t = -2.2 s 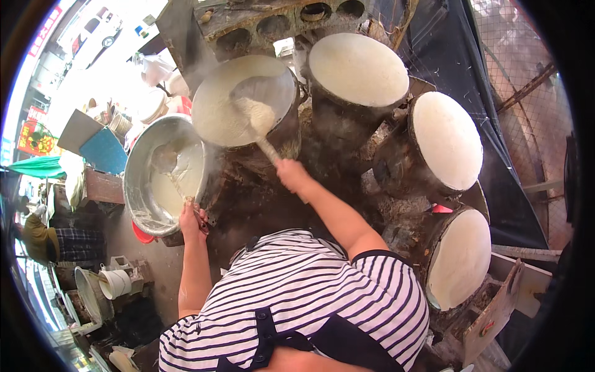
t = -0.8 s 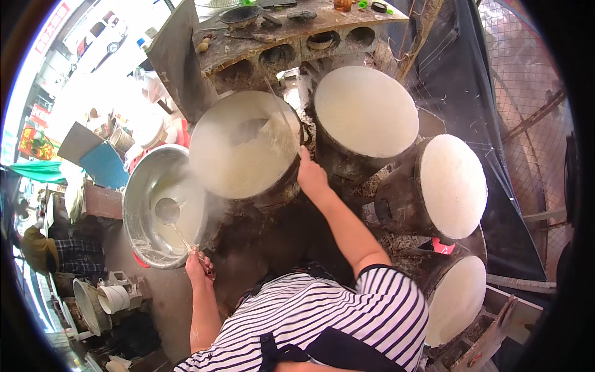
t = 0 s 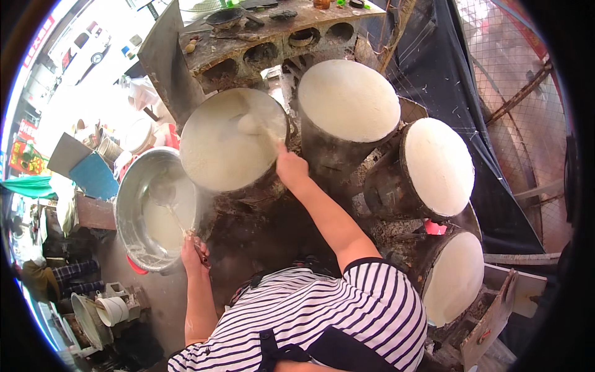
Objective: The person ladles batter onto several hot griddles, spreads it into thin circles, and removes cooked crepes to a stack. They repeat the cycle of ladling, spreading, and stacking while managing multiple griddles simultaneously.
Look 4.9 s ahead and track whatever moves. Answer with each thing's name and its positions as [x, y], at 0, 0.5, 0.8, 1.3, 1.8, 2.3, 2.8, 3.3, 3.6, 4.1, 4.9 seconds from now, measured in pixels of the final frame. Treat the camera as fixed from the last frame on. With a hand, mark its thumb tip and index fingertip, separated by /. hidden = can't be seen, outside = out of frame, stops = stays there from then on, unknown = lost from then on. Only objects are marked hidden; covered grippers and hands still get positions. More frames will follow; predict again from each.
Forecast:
metal ladle: [173, 212] [177, 197] [181, 184] [207, 147] [165, 171] [138, 200] [142, 217] [148, 208] [164, 211] [170, 211] [175, 208]
long spatula with wooden handle: [270, 133] [267, 142] [257, 144] [253, 187] [244, 163] [263, 141] [264, 126] [203, 196] [155, 233] [186, 218] [176, 214]
thin round crepe: [454, 277] [454, 277] [454, 277] [454, 277] [454, 277] [454, 277] [454, 277] [454, 277] [454, 277] [454, 277] outside
left hand: [189, 234]/[193, 236] [193, 229]/[197, 229] [198, 219]/[201, 221] [216, 183]/[211, 176] [152, 193]/[152, 198] [137, 222]/[141, 221] [147, 242]/[151, 244] [149, 230]/[157, 223] [165, 227]/[173, 224] [179, 222]/[182, 223] [177, 218]/[181, 218]
right hand: [284, 160]/[283, 143] [283, 175]/[283, 155] [272, 168]/[267, 149] [253, 210]/[260, 194] [258, 198]/[260, 182] [282, 167]/[278, 151] [273, 151]/[271, 137] [213, 220]/[213, 202] [184, 247]/[187, 236] [427, 277]/[433, 275] outside

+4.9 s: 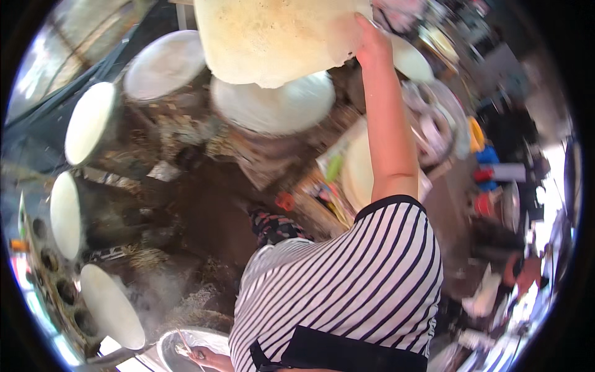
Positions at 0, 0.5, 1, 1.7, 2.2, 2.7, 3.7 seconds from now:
metal ladle: [183, 351] [188, 350] [211, 361] [229, 359] [230, 357] [211, 365] outside
long spatula with wooden handle: [189, 349] [187, 342] [214, 352] [237, 358] [189, 341] [194, 352] [184, 356]
thin round crepe: [279, 35] [388, 179] [380, 167] stops
left hand: [193, 348]/[192, 344] [195, 343]/[194, 339] [219, 362]/[215, 358] [238, 353]/[237, 348] [232, 345]/[236, 340] [218, 359]/[219, 358] outside
right hand: [356, 15]/[354, 14] [404, 200]/[400, 200] [419, 183]/[422, 187] [239, 348]/[244, 347] [187, 331]/[188, 328] [185, 337]/[186, 333] [190, 337]/[190, 337]

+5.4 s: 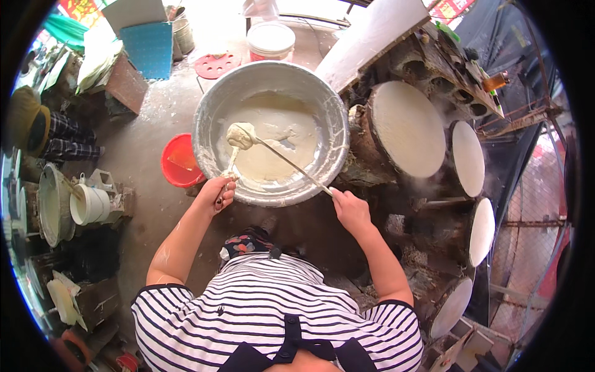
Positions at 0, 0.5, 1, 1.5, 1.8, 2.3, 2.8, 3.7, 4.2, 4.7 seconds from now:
metal ladle: [234, 155] [257, 123] [248, 111] [301, 153] [416, 214] [431, 361] outside [389, 370] [401, 369] [413, 363]
long spatula with wooden handle: [299, 169] [368, 133] [293, 192] [353, 199] [440, 268] outside [347, 368] [359, 370] [371, 371] outside
left hand: [230, 177]/[230, 182] [243, 148]/[240, 158] [216, 141]/[218, 151] [277, 170]/[274, 177] [386, 220]/[383, 225] [433, 348]/[429, 349] [382, 366]/[381, 363] [391, 355]/[394, 358] [397, 355]/[398, 355] [406, 351]/[404, 350]
right hand: [337, 197]/[336, 188] [363, 199]/[364, 188] [308, 219]/[303, 222] [365, 246]/[367, 238] [397, 300]/[401, 297] [347, 366]/[347, 364] [346, 351]/[346, 350] [358, 352]/[357, 356] [365, 355]/[364, 358] [364, 360]/[362, 362]

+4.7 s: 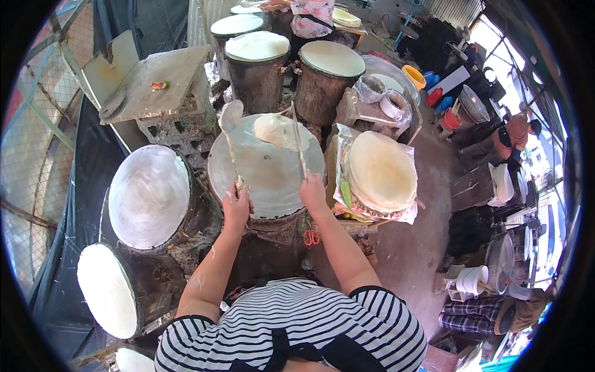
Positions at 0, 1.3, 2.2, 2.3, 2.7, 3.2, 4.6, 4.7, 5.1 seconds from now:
metal ladle: [232, 149] [210, 178] [204, 200] [203, 201] [196, 225] [195, 230] [211, 220] [218, 220] [230, 217]
long spatula with wooden handle: [300, 147] [280, 146] [264, 149] [259, 150] [253, 153] [288, 175] [284, 215] [267, 226] [283, 217]
left hand: [247, 187]/[248, 187] [238, 211]/[240, 212] [234, 229]/[236, 232] [232, 230]/[235, 234] [229, 249]/[233, 253] [226, 257]/[228, 261] [231, 254]/[233, 258] [236, 253]/[238, 258] [250, 251]/[252, 258]
right hand: [301, 183]/[302, 176] [296, 167]/[292, 162] [296, 163]/[289, 160] [292, 158]/[285, 157] [290, 152]/[281, 153] [327, 186]/[325, 182] [287, 233]/[284, 246] [277, 239]/[276, 249] [293, 231]/[292, 246]

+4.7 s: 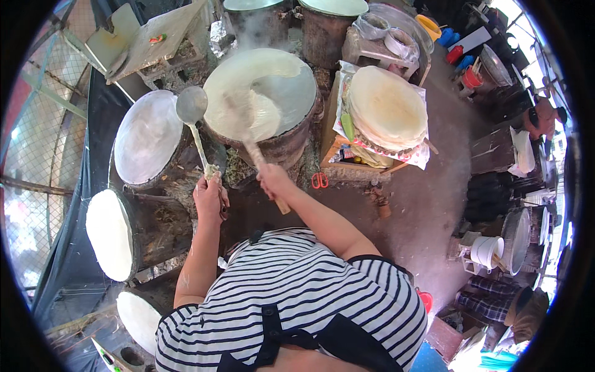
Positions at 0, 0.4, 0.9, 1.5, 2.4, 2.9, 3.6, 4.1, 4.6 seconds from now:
metal ladle: [198, 139] [207, 135] [223, 126] [220, 127] [219, 124] [216, 128] [222, 99] [230, 106] [199, 80]
long spatula with wooden handle: [254, 151] [270, 141] [278, 138] [296, 98] [309, 94] [315, 101] [311, 106] [247, 132] [270, 121]
left hand: [215, 173]/[218, 179] [228, 169]/[231, 177] [242, 164]/[244, 172] [240, 159]/[243, 167] [239, 157]/[241, 164] [235, 162]/[238, 170] [232, 128]/[228, 125] [236, 134]/[237, 137] [178, 110]/[177, 120]
right hand: [264, 165]/[264, 176] [281, 156]/[281, 173] [300, 159]/[296, 155] [317, 122]/[311, 114] [324, 120]/[326, 107] [318, 127]/[320, 114] [302, 132]/[304, 119] [244, 152]/[248, 142] [293, 144]/[291, 132]

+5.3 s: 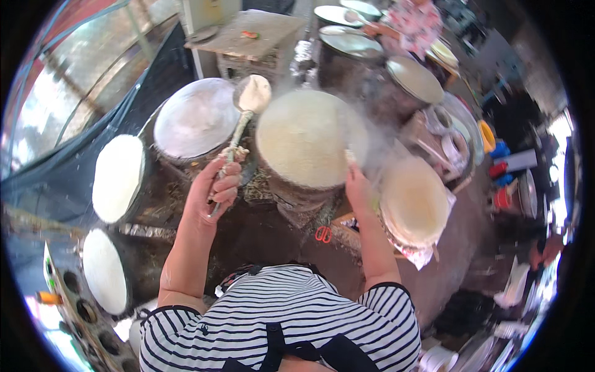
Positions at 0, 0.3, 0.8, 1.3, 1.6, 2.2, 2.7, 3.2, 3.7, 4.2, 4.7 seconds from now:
metal ladle: [241, 126] [172, 175] [103, 256] [95, 249] [101, 237] [189, 248] [271, 262] [274, 328] outside outside outside
long spatula with wooden handle: [348, 149] [209, 160] [128, 275] [120, 263] [130, 260] [208, 290] [283, 300] [308, 340] outside outside [270, 371]
thin round crepe: [118, 178] [118, 178] [118, 178] [107, 171] [115, 101] [417, 166] [416, 211] [415, 202] hidden hidden hidden
left hand: [221, 158]/[232, 161] [172, 203]/[189, 201] [121, 278]/[125, 270] [111, 271]/[114, 263] [117, 267]/[121, 258] [181, 291]/[193, 280] [261, 308]/[271, 292] [286, 356]/[289, 340] outside/[300, 368] outside [286, 365]/[287, 363]
right hand: [344, 173]/[346, 164] [241, 211]/[242, 187] [146, 199]/[137, 191] [114, 163]/[118, 165] [126, 81]/[129, 85] [460, 192]/[460, 183] [433, 240]/[432, 234] [444, 221]/[442, 225] [317, 356]/[319, 356] [258, 369]/[258, 366] [265, 361]/[265, 358]

